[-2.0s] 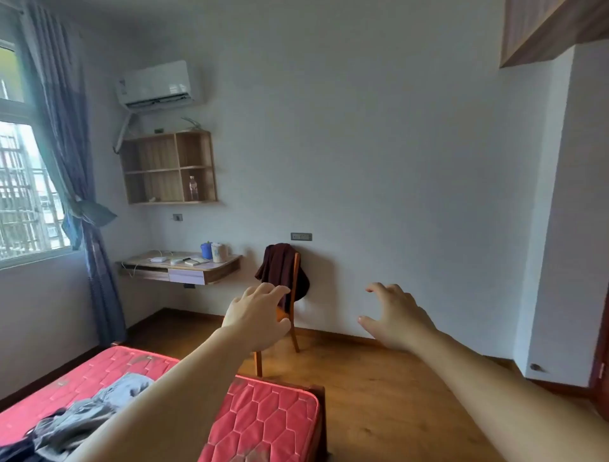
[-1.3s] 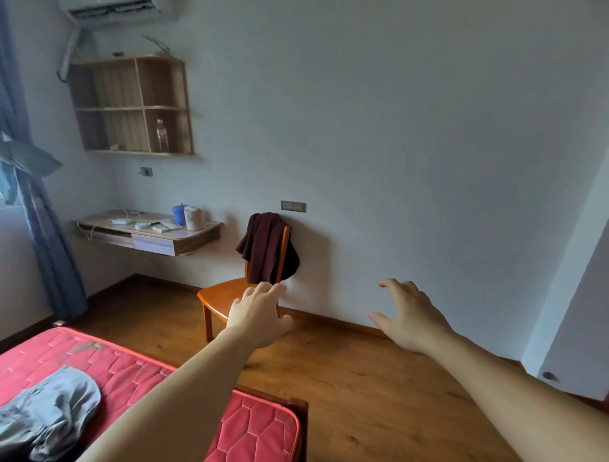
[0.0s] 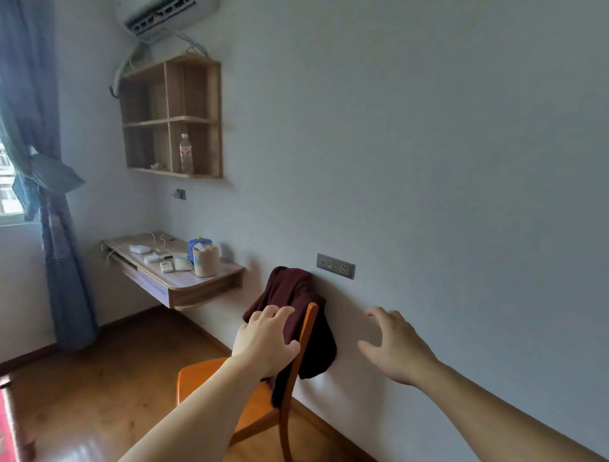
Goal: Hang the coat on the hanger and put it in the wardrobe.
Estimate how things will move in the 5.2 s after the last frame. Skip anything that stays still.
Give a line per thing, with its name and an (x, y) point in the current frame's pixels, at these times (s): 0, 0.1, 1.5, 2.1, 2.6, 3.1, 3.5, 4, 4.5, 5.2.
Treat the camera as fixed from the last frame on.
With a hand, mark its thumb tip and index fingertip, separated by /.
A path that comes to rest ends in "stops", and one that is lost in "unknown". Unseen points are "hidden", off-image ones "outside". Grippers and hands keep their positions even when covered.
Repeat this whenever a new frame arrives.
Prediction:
maroon coat with black lining: (297, 310) (297, 310) (294, 334) (291, 338) (278, 274) (264, 272) (252, 273) (208, 301) (191, 294) (228, 308)
left hand: (298, 335)/(295, 301) (297, 318)/(294, 289) (299, 265)/(294, 262) (300, 270)/(291, 270) (289, 220)/(287, 214) (266, 218)/(263, 210) (235, 243)/(227, 231) (202, 231)/(207, 232) (197, 206)/(208, 208) (198, 255)/(192, 255)
right hand: (358, 337)/(365, 307) (355, 319)/(360, 295) (301, 273)/(313, 272) (295, 275)/(306, 278) (304, 249)/(304, 247) (290, 234)/(290, 242) (251, 221)/(246, 223) (224, 233)/(216, 239) (224, 258)/(223, 244) (235, 225)/(226, 229)

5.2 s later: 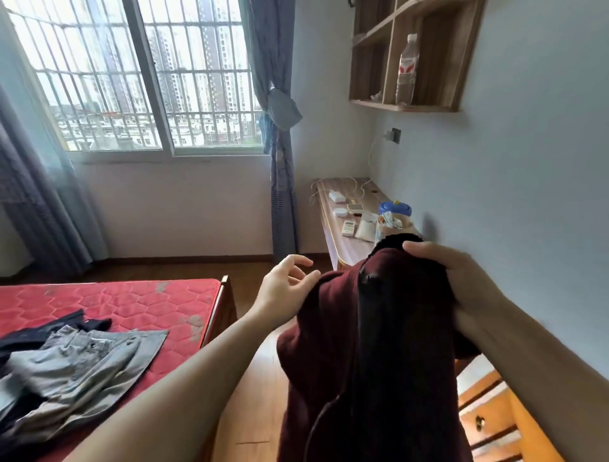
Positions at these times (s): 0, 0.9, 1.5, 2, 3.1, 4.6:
maroon coat with black lining: (376, 352) (404, 356) (371, 338) (387, 365) (418, 365) outside
left hand: (322, 274)/(315, 268) (350, 203)/(355, 206) (368, 174)/(369, 182) (343, 248)/(337, 268) (442, 198)/(431, 182) outside
right hand: (402, 249)/(384, 245) (482, 282)/(494, 314) (409, 317)/(402, 318) (419, 259)/(417, 264) (489, 302)/(516, 299) outside

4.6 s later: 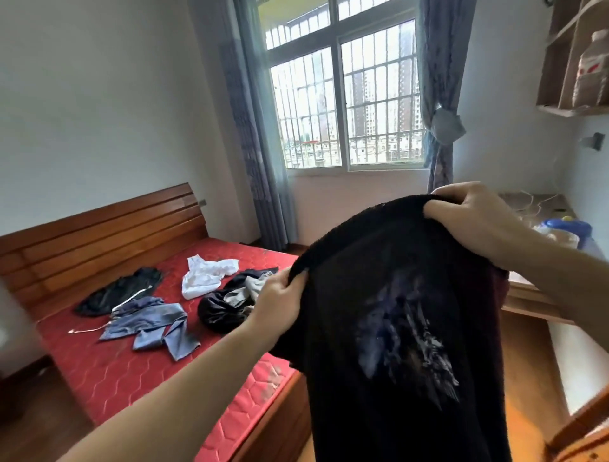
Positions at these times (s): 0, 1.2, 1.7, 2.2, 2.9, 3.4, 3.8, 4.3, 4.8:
maroon coat with black lining: (404, 333) hidden outside outside outside outside outside outside outside

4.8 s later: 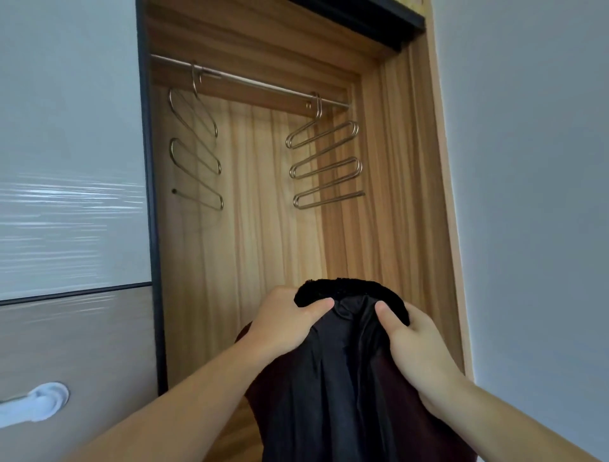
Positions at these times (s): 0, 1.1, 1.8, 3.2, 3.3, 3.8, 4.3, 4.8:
maroon coat with black lining: (347, 381) (291, 321) (154, 449) outside (190, 461) (244, 450) hidden hidden
white and beige sliding wardrobe door: (76, 286) (76, 286) (76, 286) outside outside (138, 281) (169, 262) (169, 262)
left hand: (331, 296)/(312, 320) (315, 290)/(297, 273) (148, 353)/(129, 360) (164, 386)/(152, 385) (183, 382)/(172, 380) (236, 375)/(225, 364) outside unknown
right hand: (378, 300)/(362, 310) (271, 251)/(267, 260) (183, 261)/(194, 300) (238, 319)/(247, 310) (260, 315)/(261, 308) (329, 304)/(357, 285) outside outside

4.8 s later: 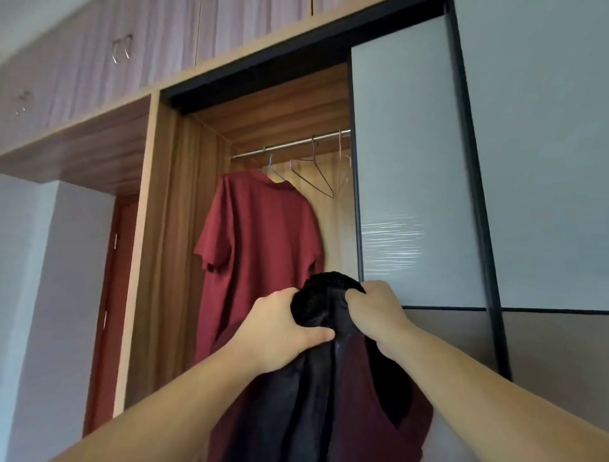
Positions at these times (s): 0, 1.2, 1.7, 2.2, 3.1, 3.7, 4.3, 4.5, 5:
maroon coat with black lining: (324, 386) (284, 263) (280, 247) (280, 247) (267, 302) (202, 358) outside outside hidden
purple hanger: (313, 171) (313, 171) (311, 166) (297, 172) (316, 221) (309, 347) outside outside hidden
left hand: (336, 330)/(318, 314) (281, 218)/(274, 222) (279, 208)/(272, 212) (279, 214)/(271, 218) (276, 246)/(264, 252) (227, 273)/(220, 278) (118, 439)/(166, 357) outside/(171, 404) outside
right hand: (354, 297)/(362, 300) (302, 197)/(309, 206) (297, 152)/(304, 160) (298, 163)/(293, 172) (288, 244)/(291, 251) (222, 271)/(232, 280) (133, 351)/(137, 354) (79, 384)/(86, 388) outside

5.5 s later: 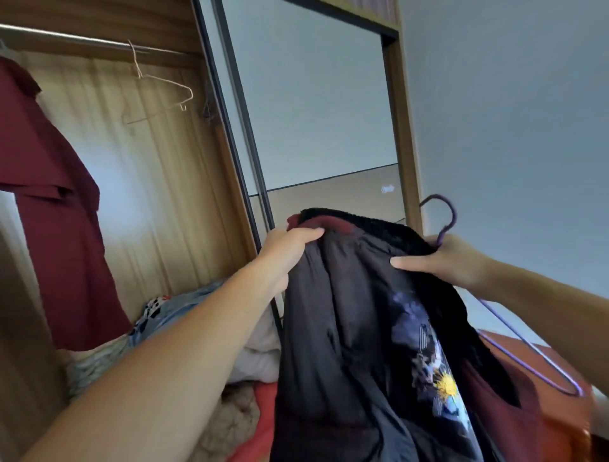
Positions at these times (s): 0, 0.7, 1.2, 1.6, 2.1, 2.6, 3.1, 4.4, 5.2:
maroon coat with black lining: (381, 348) (351, 350) (353, 354) (358, 387) (354, 395) (341, 388) (318, 401) (323, 354) (322, 377)
purple hanger: (457, 291) (492, 346) (431, 332) (426, 342) (442, 333) (401, 275) (334, 281) (325, 276) (292, 297)
left hand: (322, 232)/(319, 232) (333, 230)/(326, 230) (335, 242)/(331, 229) (376, 256)/(361, 237) (373, 282)/(411, 285) (335, 254)/(377, 242) (265, 266)/(308, 240) (258, 266)/(288, 230) (224, 262)/(240, 261)
right hand: (390, 262)/(395, 262) (470, 303)/(458, 312) (400, 278)/(394, 289) (394, 282)/(388, 291) (413, 286)/(417, 302) (401, 363)/(423, 365) (421, 329)/(419, 327) (314, 263)/(324, 262) (267, 268)/(275, 279)

